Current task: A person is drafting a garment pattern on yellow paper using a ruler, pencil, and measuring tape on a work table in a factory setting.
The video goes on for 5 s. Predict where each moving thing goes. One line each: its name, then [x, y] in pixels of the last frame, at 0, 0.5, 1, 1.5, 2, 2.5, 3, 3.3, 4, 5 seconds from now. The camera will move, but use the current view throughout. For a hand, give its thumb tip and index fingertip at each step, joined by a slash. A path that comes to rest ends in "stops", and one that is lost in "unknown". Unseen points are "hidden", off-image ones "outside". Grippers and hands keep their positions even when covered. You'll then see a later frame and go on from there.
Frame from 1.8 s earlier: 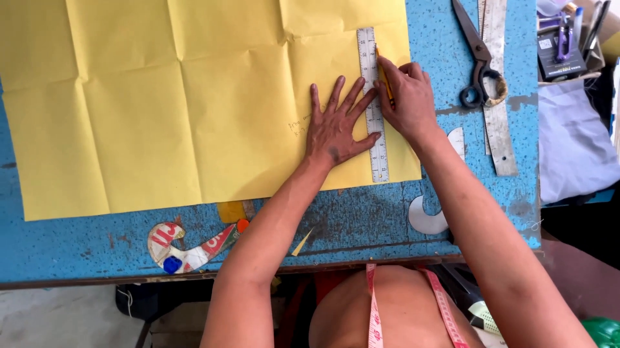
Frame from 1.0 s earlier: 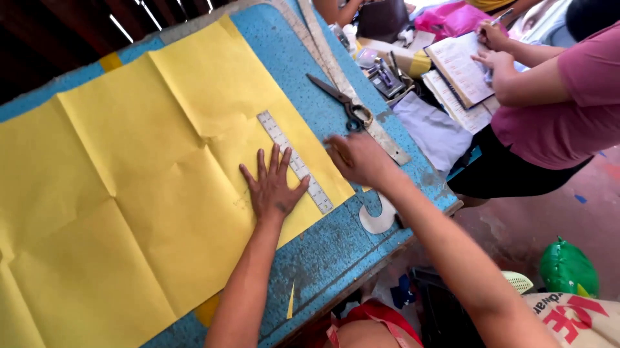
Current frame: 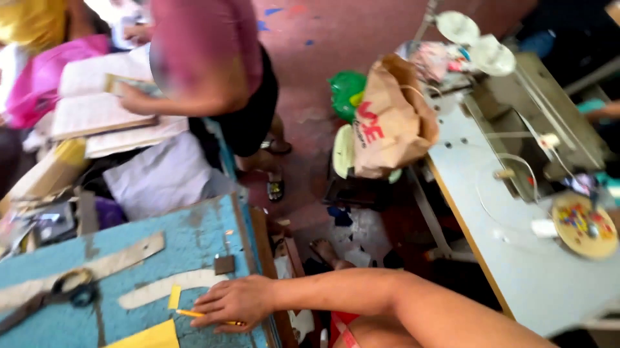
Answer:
yellow pencil: [208, 317] [210, 312] [206, 315] [208, 316] [205, 318] [208, 313] [193, 266] [196, 249] stops
large yellow paper sheet: [145, 338] outside outside outside outside outside stops
right hand: [218, 329]/[192, 323] [219, 324]/[194, 320] [214, 329]/[190, 324] [214, 329]/[191, 324] [213, 330]/[189, 327] [215, 328]/[190, 323] [203, 278]/[175, 277] [206, 262]/[178, 259] stops

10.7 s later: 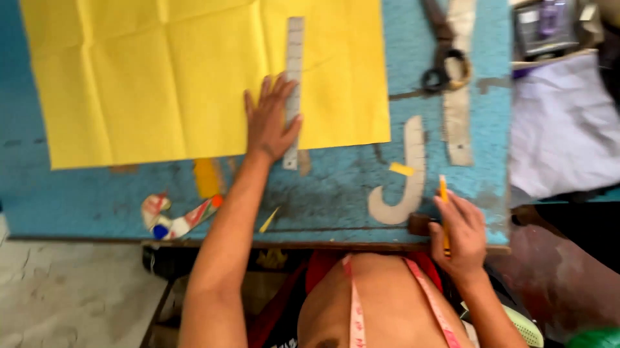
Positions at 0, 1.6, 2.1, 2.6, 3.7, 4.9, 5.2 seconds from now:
short metal ruler: [294, 93] [273, 186] stops
yellow pencil: [445, 215] [298, 267] [345, 248] [340, 179] [325, 129] outside [591, 161]
pink measuring tape: [433, 304] [349, 340] [381, 263] [266, 89] [167, 139] [216, 150] [167, 139]
right hand: [434, 223]/[437, 198] [290, 272]/[285, 273] [329, 260]/[334, 262] [330, 174]/[339, 186] [320, 138]/[326, 137] outside outside

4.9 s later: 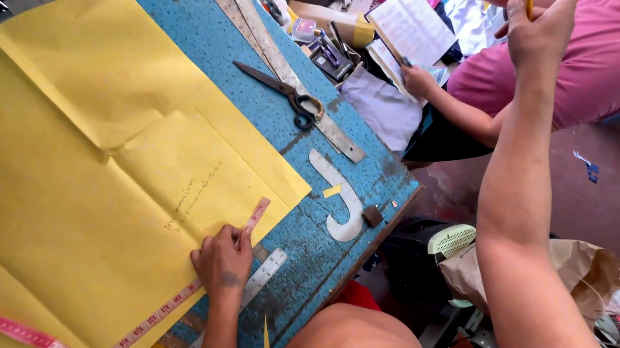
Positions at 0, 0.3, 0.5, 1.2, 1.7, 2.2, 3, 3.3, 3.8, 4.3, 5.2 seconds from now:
yellow pencil: [529, 8] [412, 107] [345, 164] [290, 230] [298, 209] [294, 192] [326, 42] [303, 136] [285, 182] [284, 181] hidden
pink measuring tape: [155, 317] outside outside outside outside outside outside outside [160, 316] [167, 312] [250, 224]
left hand: [249, 228]/[243, 241] [249, 222]/[240, 231] [253, 222]/[247, 230] [258, 219]/[251, 229] [261, 212]/[254, 222] [248, 213]/[245, 224] [256, 212]/[249, 229] [256, 214]/[249, 230] [256, 212]/[249, 230] [251, 210]/[244, 231] [243, 231]/[235, 243]
right hand: outside [405, 73]/[403, 80] [323, 178]/[308, 170] [292, 230]/[276, 207] [295, 204]/[283, 187] [296, 189]/[289, 157] [317, 7]/[289, 4] [284, 136]/[270, 126] [278, 185]/[263, 179] [274, 185]/[262, 176] [418, 37]/[420, 42]

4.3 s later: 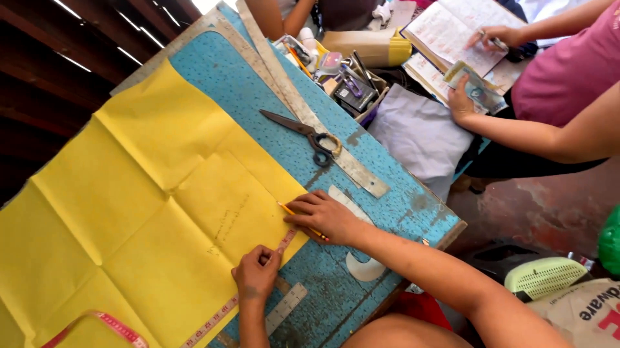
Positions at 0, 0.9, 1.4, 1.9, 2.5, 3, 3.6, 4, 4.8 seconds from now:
yellow pencil: [304, 222] hidden hidden hidden [425, 129] [333, 251] [314, 254] stops
pink measuring tape: [199, 335] [284, 257] [286, 266] [284, 259] [287, 251] outside outside outside outside
left hand: [280, 247]/[272, 266] [277, 263]/[268, 275] [276, 272]/[271, 280] [276, 266]/[271, 276] [280, 261]/[272, 275] [287, 249]/[279, 258] [287, 245]/[285, 245] [284, 246]/[283, 246] [232, 300]/[226, 308]
right hand: [294, 227]/[284, 219] [476, 48]/[480, 52] unknown

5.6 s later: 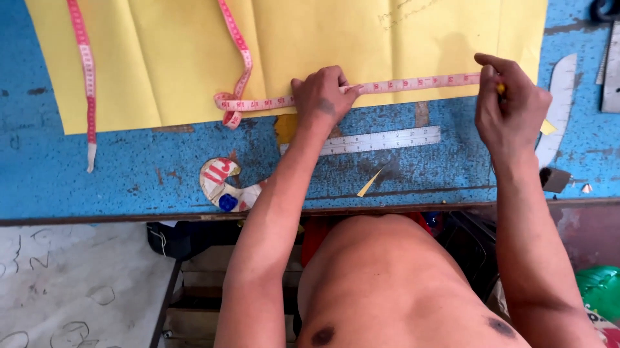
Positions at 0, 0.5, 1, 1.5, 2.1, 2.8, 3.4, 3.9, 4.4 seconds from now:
yellow pencil: [501, 88] [449, 127] [406, 130] [408, 128] [405, 128] stops
right hand: [489, 71]/[476, 62] [433, 116]/[421, 115] [398, 119]/[394, 107] [399, 119]/[396, 106] [395, 120]/[392, 107] stops

